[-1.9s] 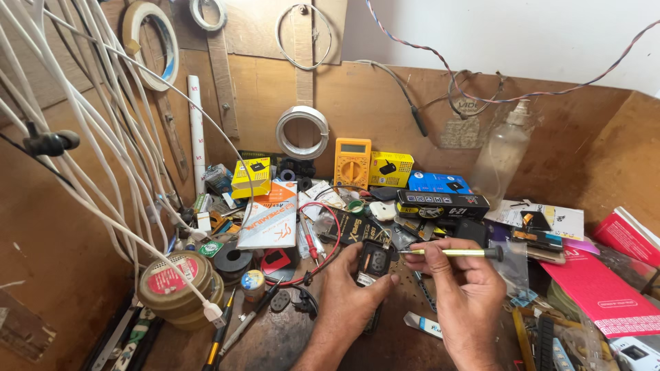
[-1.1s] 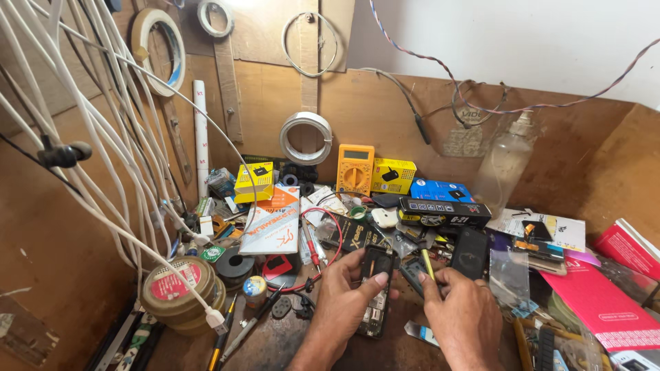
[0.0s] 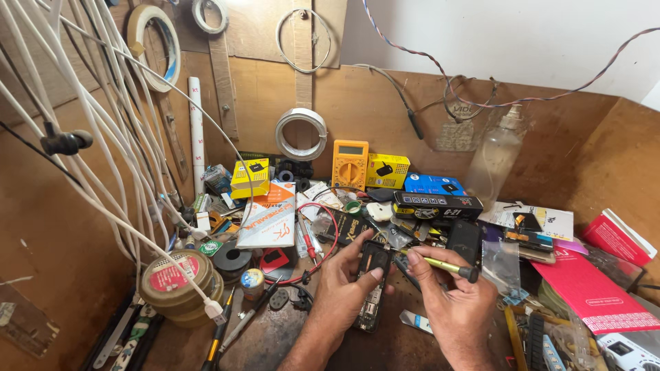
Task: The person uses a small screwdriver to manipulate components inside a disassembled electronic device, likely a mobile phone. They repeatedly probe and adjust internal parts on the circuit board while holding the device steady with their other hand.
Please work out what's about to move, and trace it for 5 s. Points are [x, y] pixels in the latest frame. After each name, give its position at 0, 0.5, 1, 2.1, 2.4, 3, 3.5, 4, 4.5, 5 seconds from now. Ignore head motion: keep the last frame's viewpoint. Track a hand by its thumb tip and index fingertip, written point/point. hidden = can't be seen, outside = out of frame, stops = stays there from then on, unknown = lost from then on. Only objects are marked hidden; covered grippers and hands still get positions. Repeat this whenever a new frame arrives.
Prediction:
small yellow-green screwdriver with black cap: [440, 264] [440, 256] [434, 262] [421, 265] [418, 267] [417, 266] [437, 258] [439, 259] [443, 256] [435, 260]
left hand: [381, 273]/[373, 232] [380, 271]/[372, 231] [381, 271]/[372, 231] [376, 273]/[368, 227] [372, 270]/[364, 226] [360, 246]/[368, 232] [370, 259]/[366, 232] [371, 264]/[373, 234] [363, 254]/[371, 234] [361, 257]/[371, 243]
right hand: [415, 259]/[416, 248] [426, 251]/[420, 247] [414, 259]/[414, 249] [406, 263]/[398, 262] [404, 264]/[397, 261] [396, 264]/[393, 259] [420, 254]/[415, 247] [420, 253]/[417, 249] [427, 252]/[423, 246] [417, 254]/[414, 250]

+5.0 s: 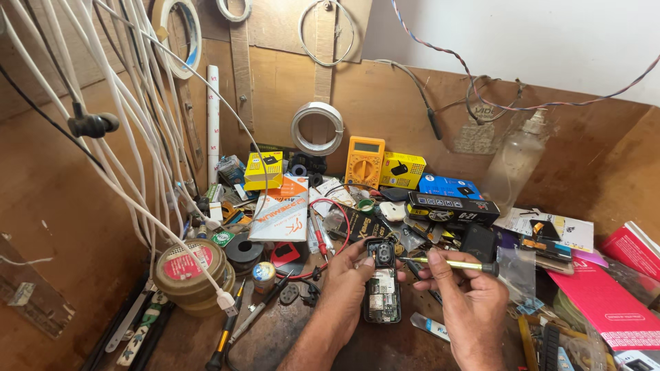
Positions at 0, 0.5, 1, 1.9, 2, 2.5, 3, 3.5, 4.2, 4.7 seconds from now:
small yellow-green screwdriver with black cap: [451, 264] [448, 264] [446, 264] [473, 254] [474, 253] [459, 256] [444, 255] [450, 246] stops
left hand: [374, 257]/[385, 243] [373, 257]/[380, 243] [373, 258]/[379, 243] [412, 281]/[389, 243] [402, 276]/[385, 232] [400, 284]/[390, 237] stops
right hand: [433, 257]/[429, 253] [431, 258]/[428, 257] [430, 258]/[428, 255] [449, 248]/[446, 243] [451, 250]/[449, 244] [434, 255]/[436, 252] [423, 254]/[426, 254] [427, 244]/[428, 247] [432, 242]/[429, 243] [431, 240]/[429, 243]

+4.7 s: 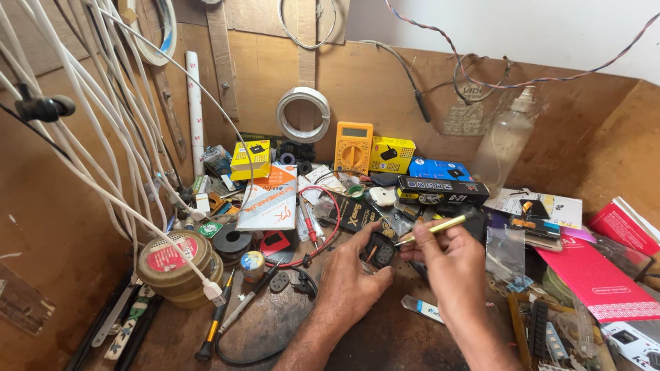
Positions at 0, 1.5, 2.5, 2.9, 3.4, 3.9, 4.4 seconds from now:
small yellow-green screwdriver with black cap: [438, 228] [435, 237] [429, 240] [424, 243] [427, 246] [446, 242] [438, 242]
left hand: [387, 274]/[375, 225] [388, 267]/[371, 222] [385, 265]/[355, 211] [389, 264]/[362, 217] [391, 270]/[377, 220] [389, 264]/[373, 218] [349, 230]/[359, 216]
right hand: [419, 225]/[417, 228] [410, 237]/[410, 234] [409, 243]/[407, 241] [405, 247]/[403, 246] [412, 247]/[409, 244] [429, 240]/[423, 237] [419, 246]/[418, 239]

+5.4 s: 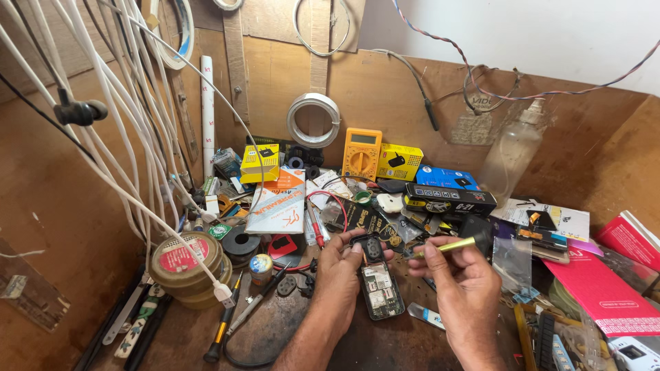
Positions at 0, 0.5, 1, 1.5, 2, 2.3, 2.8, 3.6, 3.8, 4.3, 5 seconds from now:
opened black mobile phone: [377, 278] [378, 276] [374, 271] [375, 269] [374, 268] [373, 268] stops
small yellow-green screwdriver with black cap: [448, 247] [431, 268] [458, 256] [456, 254] [447, 253] [412, 259] [410, 271] [407, 272] [403, 270] [408, 278] [407, 276]
left hand: [358, 242]/[364, 231] [355, 243]/[360, 232] [349, 238]/[356, 221] [354, 235]/[361, 219] [358, 232]/[361, 221] [349, 230]/[359, 220] [346, 228]/[356, 218] stops
right hand: [430, 248]/[428, 242] [406, 260]/[408, 258] [441, 245]/[429, 245] [442, 248]/[434, 245] [452, 272]/[445, 242] [420, 265]/[420, 258] [393, 267]/[396, 253] stops

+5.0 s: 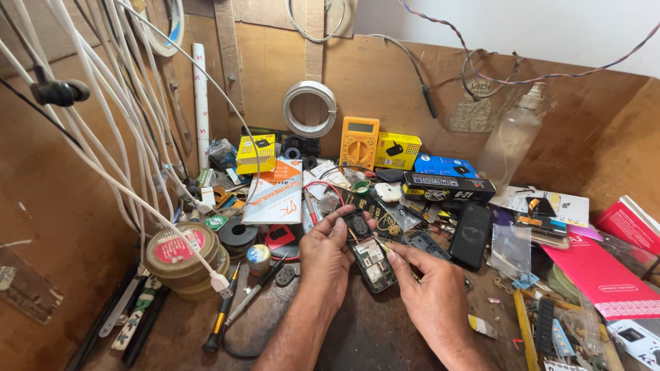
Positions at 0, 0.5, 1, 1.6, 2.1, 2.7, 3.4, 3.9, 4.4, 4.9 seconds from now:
small yellow-green screwdriver with black cap: [405, 264] [409, 252] [404, 252] [406, 255] [414, 253] [411, 249] [438, 232] [461, 227] [451, 227] [442, 230]
left hand: [340, 218]/[352, 207] [339, 218]/[351, 207] [339, 224]/[352, 209] [336, 220]/[349, 205] [339, 216]/[360, 201] [383, 249]/[367, 211] [387, 251]/[358, 198] [385, 257]/[364, 221] [388, 262]/[372, 224] [388, 262]/[374, 223]
right hand: [391, 256]/[391, 244] [404, 251]/[402, 240] [401, 253]/[401, 254] [394, 262]/[396, 248] [398, 261]/[402, 246] [403, 256]/[406, 246] [423, 254]/[429, 218] [455, 222]/[443, 216] [432, 226]/[430, 224] [425, 229]/[424, 229]

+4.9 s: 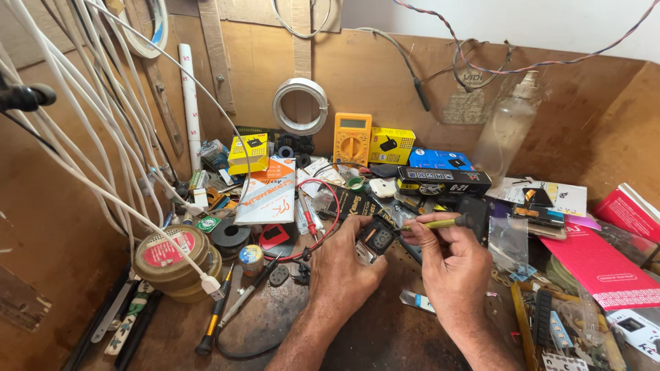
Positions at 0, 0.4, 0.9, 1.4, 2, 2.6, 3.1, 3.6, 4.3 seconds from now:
small yellow-green screwdriver with black cap: [435, 225] [437, 219] [440, 218] [442, 220] [443, 224] [438, 221] [455, 222] [446, 222] [431, 205]
right hand: [418, 224]/[417, 224] [421, 219]/[421, 220] [427, 216]/[423, 217] [431, 217]/[425, 218] [434, 218]/[426, 222] [423, 223]/[423, 223] [438, 219]/[434, 217] [426, 220]/[423, 217] [417, 209]/[414, 208]

